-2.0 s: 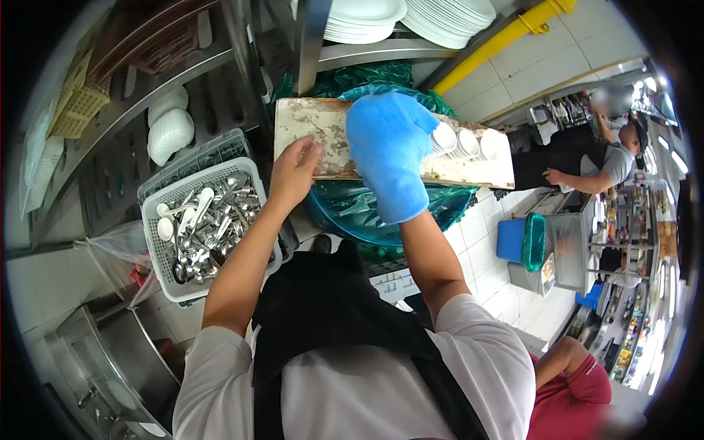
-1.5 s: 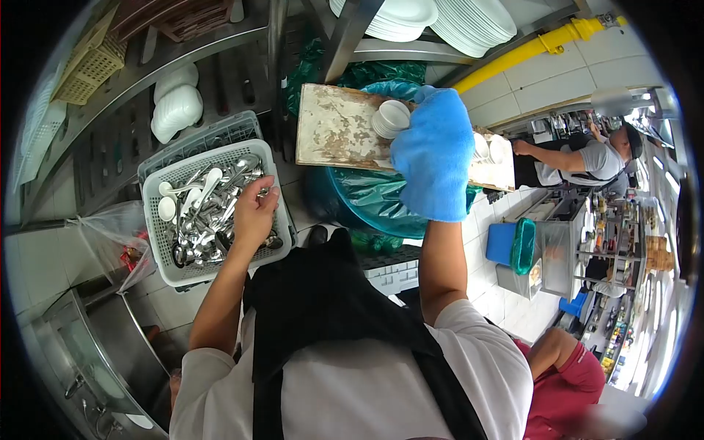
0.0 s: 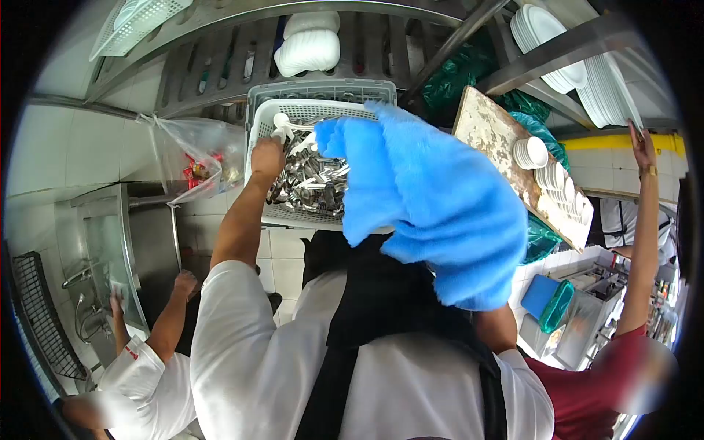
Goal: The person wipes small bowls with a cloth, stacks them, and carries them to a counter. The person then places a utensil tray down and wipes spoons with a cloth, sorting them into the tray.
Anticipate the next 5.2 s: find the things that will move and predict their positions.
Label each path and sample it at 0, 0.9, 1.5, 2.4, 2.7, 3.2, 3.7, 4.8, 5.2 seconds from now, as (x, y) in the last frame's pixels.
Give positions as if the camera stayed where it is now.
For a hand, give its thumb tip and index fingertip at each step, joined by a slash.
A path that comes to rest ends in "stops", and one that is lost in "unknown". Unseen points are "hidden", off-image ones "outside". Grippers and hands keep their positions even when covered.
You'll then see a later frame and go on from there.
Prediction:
blue cloth: (440, 203) (494, 220) (551, 191) (579, 220) (596, 147) (581, 63) stops
stack of small white bowls: (530, 153) (530, 153) (532, 154) (534, 157) (531, 152) (531, 166) (557, 138) (577, 158) (575, 164)
stack of small white bowls: (551, 175) (551, 175) (551, 175) (551, 175) (551, 175) (551, 175) (538, 169) (540, 227) (543, 208)
left hand: (278, 144)/(277, 141) (478, 156)/(492, 161) (539, 142)/(537, 131) (542, 158)/(542, 135) (543, 159)/(538, 135) (536, 178)/(530, 159) (567, 143)/(564, 133) (585, 158)/(585, 154) (583, 164)/(582, 165)
right hand: (446, 181)/(447, 167) (484, 206)/(498, 188) (552, 181)/(562, 177) (575, 172)/(577, 170) (588, 87)/(589, 88) (575, 192)/(570, 199) (568, 181)/(548, 180) (567, 239)/(563, 226) (570, 222)/(566, 208)

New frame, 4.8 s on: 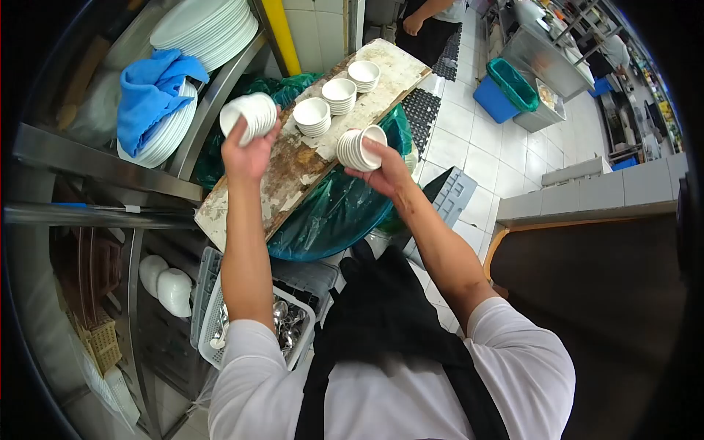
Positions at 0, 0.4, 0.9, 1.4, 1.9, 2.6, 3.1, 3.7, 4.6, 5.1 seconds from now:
stack of small white bowls: (249, 118) (281, 93) (298, 103) (270, 133) (433, 194) (575, 184) (576, 119) (593, 83) (618, 109) (631, 134)
stack of small white bowls: (361, 148) (341, 135) (335, 141) (318, 168) (439, 239) (560, 220) (572, 157) (589, 110) (614, 121) (628, 140)
stack of small white bowls: (312, 117) (312, 117) (313, 121) (289, 141) (411, 201) (546, 191) (558, 136) (579, 95) (611, 117) (626, 142)
left hand: (241, 113)/(249, 96) (276, 86)/(286, 76) (298, 99)/(303, 89) (259, 133)/(270, 118) (388, 197)/(394, 171) (549, 180)/(543, 163) (559, 119)/(553, 112) (581, 81)/(577, 83) (614, 108)/(612, 113) (629, 136)/(628, 142)
right hand: (365, 135)/(350, 132) (346, 121)/(333, 117) (337, 131)/(328, 112) (320, 164)/(308, 133) (448, 247)/(431, 195) (571, 225)/(558, 189) (582, 153)/(564, 133) (595, 109)/(587, 99) (620, 120)/(614, 121) (633, 138)/(628, 144)

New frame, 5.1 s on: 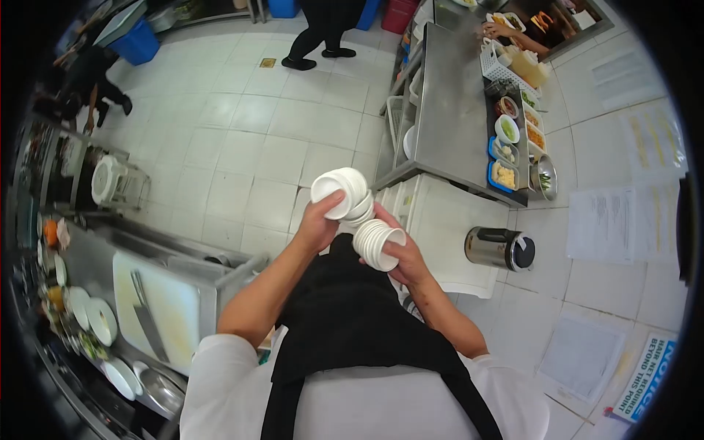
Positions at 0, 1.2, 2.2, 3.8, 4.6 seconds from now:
stack of small white bowls: (378, 244) (408, 83) hidden hidden hidden
left hand: (338, 189)/(348, 175) (424, 72)/(429, 83) unknown
right hand: (384, 241)/(372, 203) (424, 94)/(423, 88) (410, 97)/(412, 99) (395, 434)/(392, 431) outside

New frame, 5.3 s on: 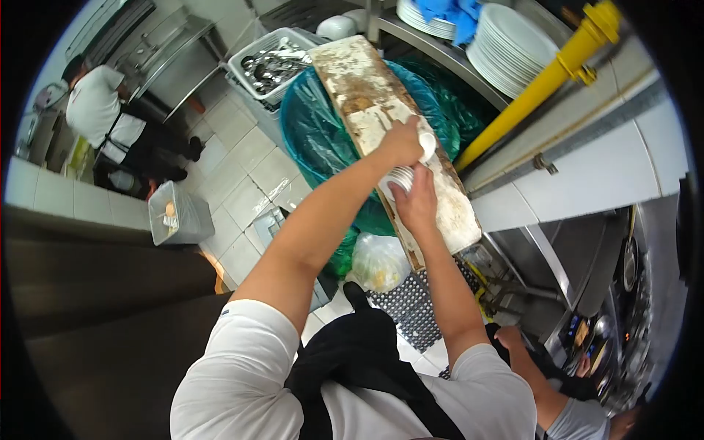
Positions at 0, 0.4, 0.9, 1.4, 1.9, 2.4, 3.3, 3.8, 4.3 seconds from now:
stack of small white bowls: (421, 146) (302, 195) outside outside outside outside hidden hidden hidden
stack of small white bowls: (398, 181) (390, 195) outside outside outside outside hidden hidden hidden
left hand: (417, 146)/(411, 120) (310, 198)/(306, 170) outside outside outside outside outside outside outside
right hand: (393, 183)/(410, 158) (377, 196)/(389, 169) outside outside outside outside outside outside outside

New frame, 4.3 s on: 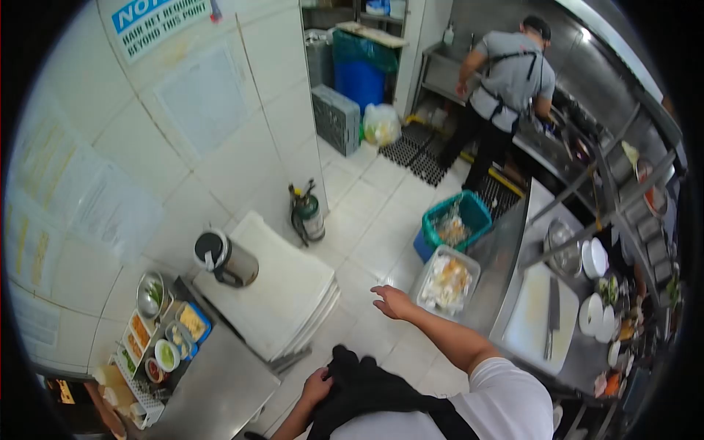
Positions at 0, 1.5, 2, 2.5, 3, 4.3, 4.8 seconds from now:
gray plastic dish rack: (336, 119) (336, 119) (330, 120) (295, 91) (263, 41) hidden hidden
left hand: (333, 377)/(325, 366) (343, 116)/(338, 121) (288, 131)/(288, 133) (276, 98)/(272, 103) (277, 56)/(270, 59) unknown
right hand: (376, 302)/(374, 288) (363, 116)/(365, 120) (342, 112)/(349, 117) (289, 81)/(290, 85) (270, 24)/(269, 26) unknown

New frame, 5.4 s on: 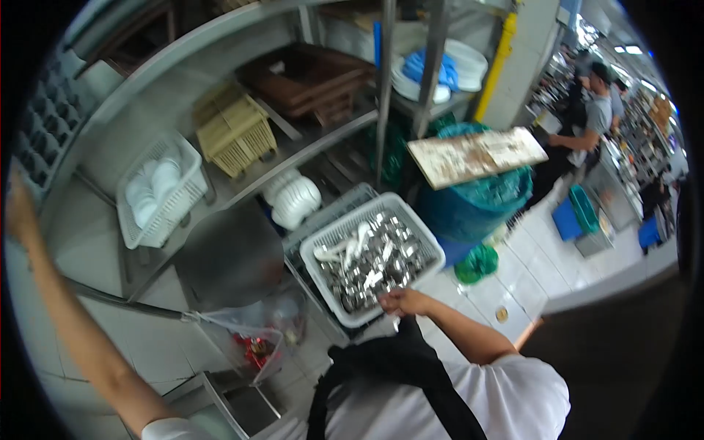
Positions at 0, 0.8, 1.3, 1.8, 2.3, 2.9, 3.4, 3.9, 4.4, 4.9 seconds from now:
blue cloth: (430, 69) (430, 69) (430, 69) (430, 69) (430, 69) (430, 69) (430, 69) (430, 69) (439, 67) (534, 126)
gray four-compartment cutlery tray: hidden outside outside hidden (179, 264) (440, 214) (491, 178) (497, 144) stops
right hand: (383, 301)/(378, 298) (451, 233)/(446, 234) (434, 256)/(429, 257) (388, 235)/(382, 234) (371, 184)/(333, 163) (502, 146)/(476, 154) (539, 179)/(535, 174) (524, 175)/(519, 177) (521, 240)/(516, 242) (561, 124)/(559, 101)

